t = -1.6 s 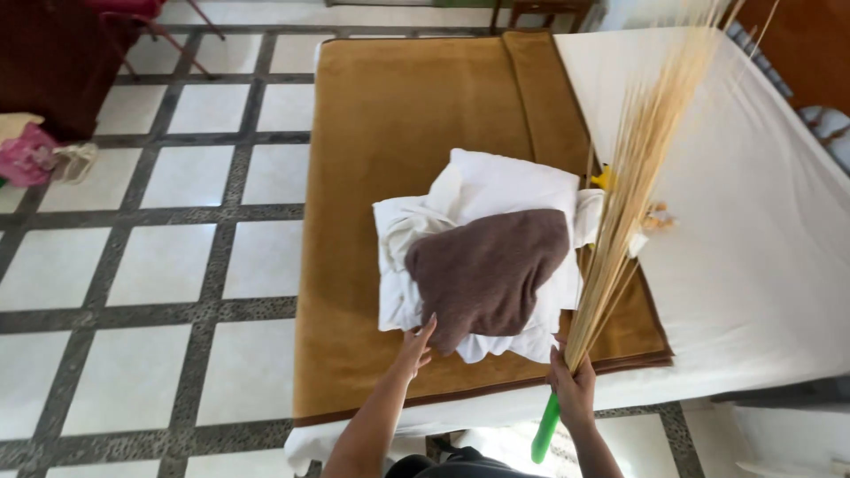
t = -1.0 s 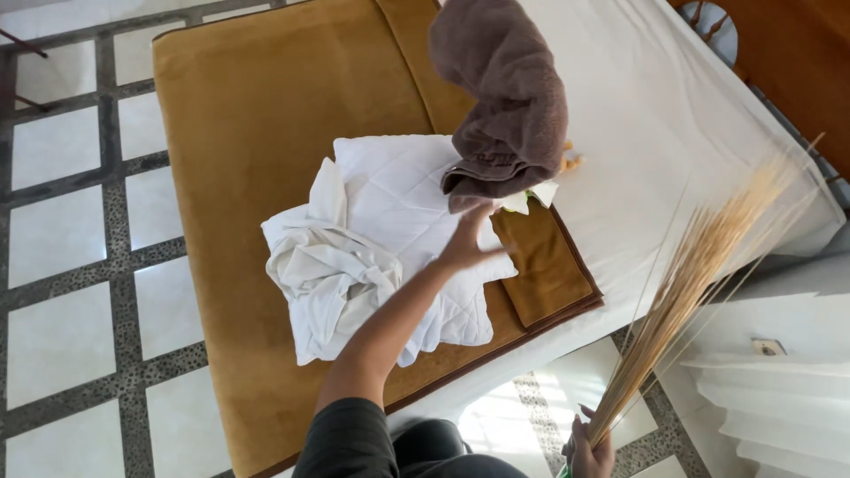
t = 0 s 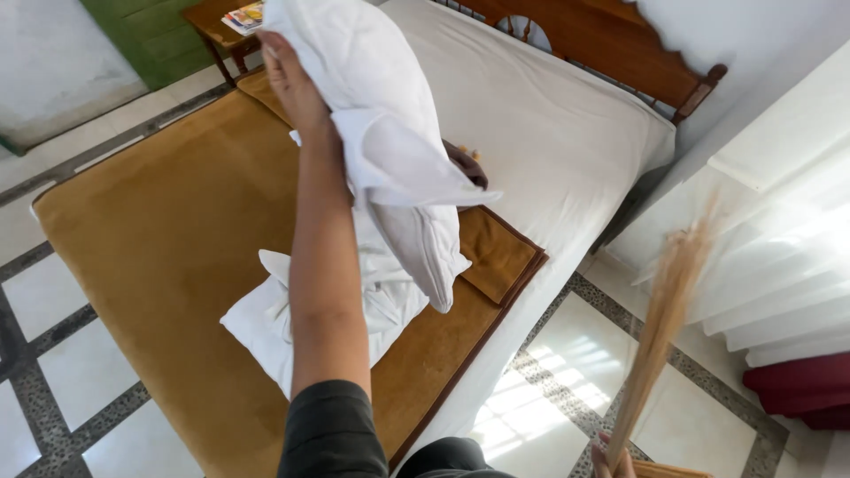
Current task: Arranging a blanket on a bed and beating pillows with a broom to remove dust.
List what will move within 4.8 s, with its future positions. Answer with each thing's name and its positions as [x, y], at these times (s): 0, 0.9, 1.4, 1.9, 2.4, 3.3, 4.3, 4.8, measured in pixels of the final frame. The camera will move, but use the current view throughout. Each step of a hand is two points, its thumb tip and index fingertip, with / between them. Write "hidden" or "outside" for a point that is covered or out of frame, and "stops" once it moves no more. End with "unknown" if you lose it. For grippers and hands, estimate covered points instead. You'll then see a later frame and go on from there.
stick broom with green handle: [651, 358] [327, 361] [417, 257] [401, 290] [392, 301] [436, 269] [464, 291] [509, 344]
white quilted pillow: [379, 113] [365, 247] [367, 247] [371, 238] [372, 236] [369, 241] [381, 248] [376, 226]
white pillowcase: [398, 162] [318, 331] stops
left hand: [270, 38]/[281, 20] [242, 261]/[233, 258] [290, 235]/[282, 226] [301, 250]/[289, 238] [299, 250]/[289, 238] [298, 250]/[289, 239] [331, 200]/[323, 213] [390, 148]/[385, 148]
right hand: [594, 446]/[601, 436] [403, 380]/[403, 377] [425, 339]/[435, 339] [454, 327]/[459, 317] [436, 317]/[449, 321] [454, 325]/[461, 334] [476, 331]/[485, 342] [490, 373]/[485, 383]

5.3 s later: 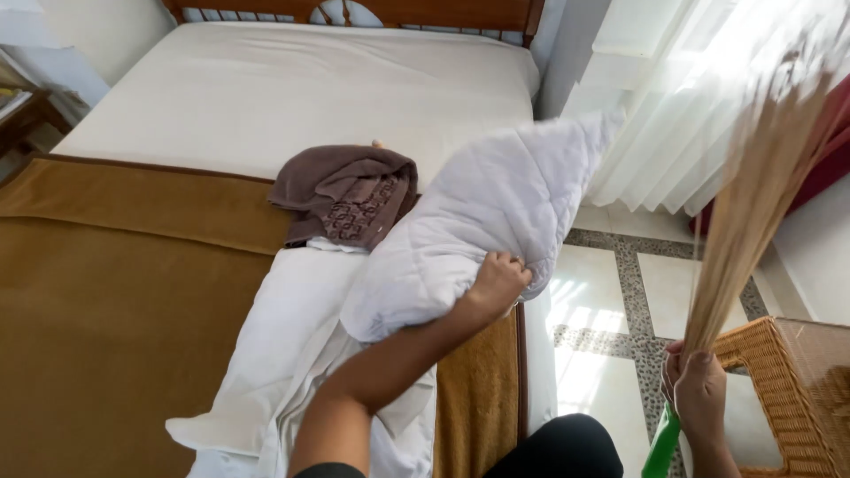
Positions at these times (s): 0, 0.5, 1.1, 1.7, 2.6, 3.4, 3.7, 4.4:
stick broom with green handle: [720, 272] [531, 331] [491, 341] [493, 348] [477, 384] [655, 299] [526, 327] [616, 322]
white quilted pillow: [478, 226] [468, 294] [474, 286] [434, 294] [432, 295] [441, 304] [487, 324] [462, 328]
left hand: [508, 281]/[515, 271] [423, 410]/[435, 417] [394, 303]/[401, 316] [324, 286]/[278, 269] [350, 310]/[326, 290] [329, 237]/[323, 237] [404, 365]/[410, 339] [355, 396]/[366, 373]
right hand: [694, 343]/[667, 352] [576, 411]/[570, 424] [529, 392]/[525, 412] [552, 395]/[562, 402] [557, 405]/[562, 405] [659, 363]/[658, 390] [597, 366]/[602, 382] [612, 348]/[617, 376]

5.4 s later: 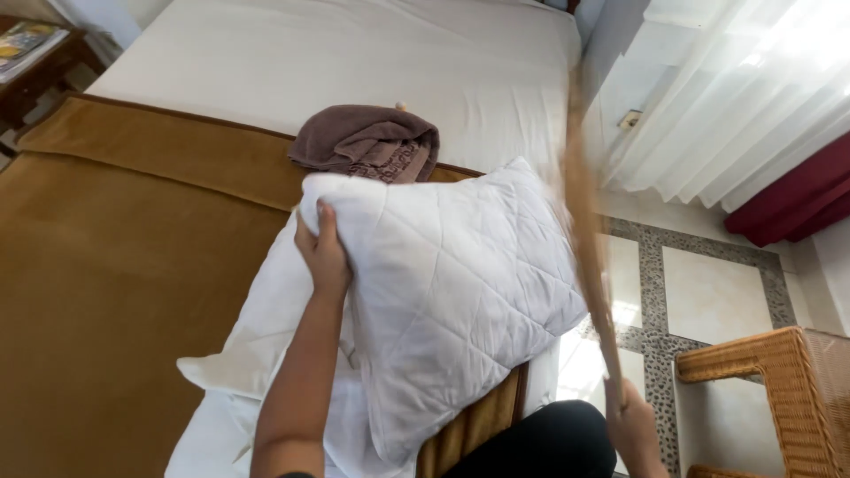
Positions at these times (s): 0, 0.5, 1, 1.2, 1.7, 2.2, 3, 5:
stick broom with green handle: [595, 292] [535, 236] [496, 286] [382, 373] [594, 318] [566, 295] [650, 353] hidden
white quilted pillow: [452, 292] [442, 270] [442, 270] [442, 270] [432, 278] [459, 215] [435, 275] [441, 253]
left hand: [323, 208]/[323, 197] [257, 291]/[249, 285] [214, 351]/[221, 345] [261, 335]/[282, 342] [379, 359]/[366, 358] [403, 204]/[434, 188] [322, 337]/[315, 338] [324, 218]/[276, 227]
right hand: [615, 380]/[617, 403] [543, 353]/[546, 352] [507, 359]/[509, 373] [473, 431]/[482, 424] [605, 396]/[606, 415] [581, 392]/[570, 402] [643, 389]/[642, 421] unknown

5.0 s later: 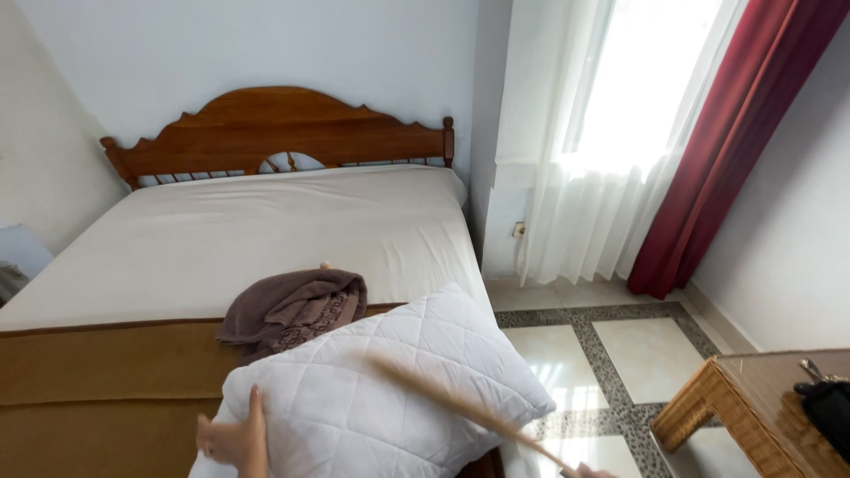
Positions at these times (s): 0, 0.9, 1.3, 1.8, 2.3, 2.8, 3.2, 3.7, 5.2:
stick broom with green handle: hidden [519, 429] [521, 387] [615, 410] [581, 375] [487, 406] [456, 408] [490, 433] [566, 391]
white quilted pillow: [385, 392] [417, 422] [411, 428] [346, 332] [374, 394] [377, 409] [382, 409] [368, 413] [452, 421]
left hand: [255, 390]/[202, 416] [385, 360]/[347, 364] [379, 374]/[353, 377] [358, 251]/[337, 241] [404, 426]/[380, 418] outside outside outside outside

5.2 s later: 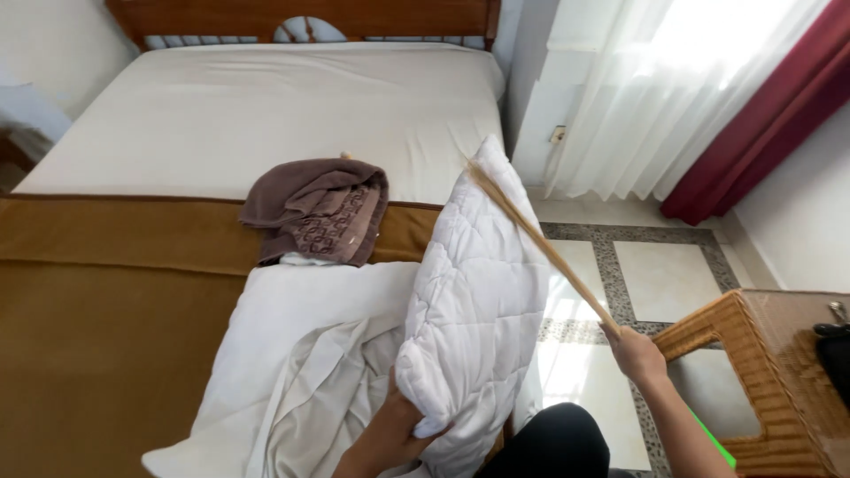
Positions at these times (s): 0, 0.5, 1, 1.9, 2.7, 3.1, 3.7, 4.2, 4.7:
stick broom with green handle: [584, 292] [556, 285] [508, 359] [471, 315] [590, 321] [605, 344] [645, 312] [525, 312] [489, 280]
white quilted pillow: [475, 305] [452, 305] [426, 304] [465, 326] [458, 339] [461, 336] [397, 289] [375, 309] [373, 309]
right hand: [595, 327]/[607, 345] [580, 348]/[588, 364] [574, 397]/[583, 397] [540, 353]/[549, 352] [594, 374]/[597, 387] [600, 378]/[605, 397] [641, 368]/[641, 391] [552, 347]/[561, 359] [530, 309]/[541, 315]

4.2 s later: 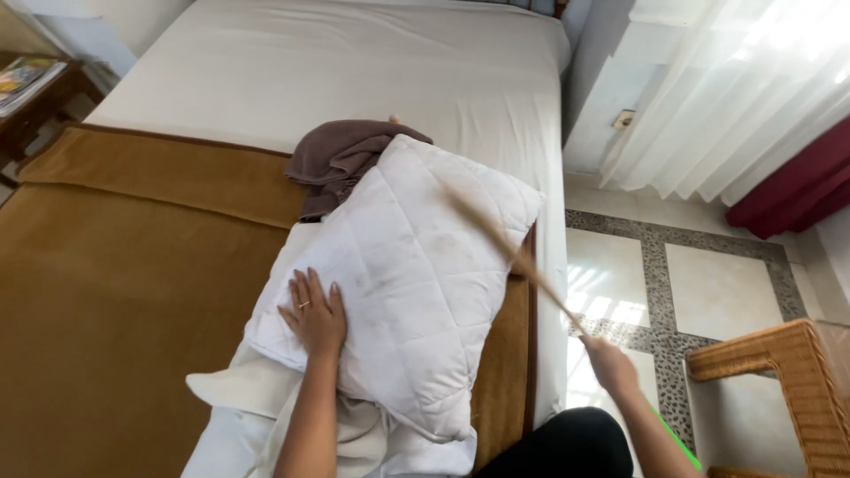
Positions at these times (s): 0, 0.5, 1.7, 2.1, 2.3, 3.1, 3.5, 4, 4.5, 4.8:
stick broom with green handle: [558, 303] [516, 265] [577, 297] [605, 345] [665, 347] [674, 330] [632, 316] [507, 259] [250, 278] [250, 278]
white quilted pillow: [405, 279] [404, 279] [407, 290] [425, 291] [422, 251] [470, 287] [473, 308] [472, 300] [463, 296] [475, 294]
left hand: [335, 287]/[308, 269] [321, 298]/[301, 279] [288, 256]/[281, 268] [354, 247]/[350, 248] [374, 119]/[378, 108] [543, 413]/[532, 384] [405, 301]/[375, 281] [426, 317]/[399, 298] [448, 345]/[408, 315] [437, 292]/[405, 290]
right hand: [581, 343]/[588, 357] [563, 301]/[574, 309] [594, 357]/[599, 373] [609, 385]/[615, 406] [668, 418]/[673, 427] [653, 365]/[649, 385] [643, 361]/[645, 379] [549, 307]/[569, 319] [429, 287]/[434, 252] [574, 340]/[588, 345]

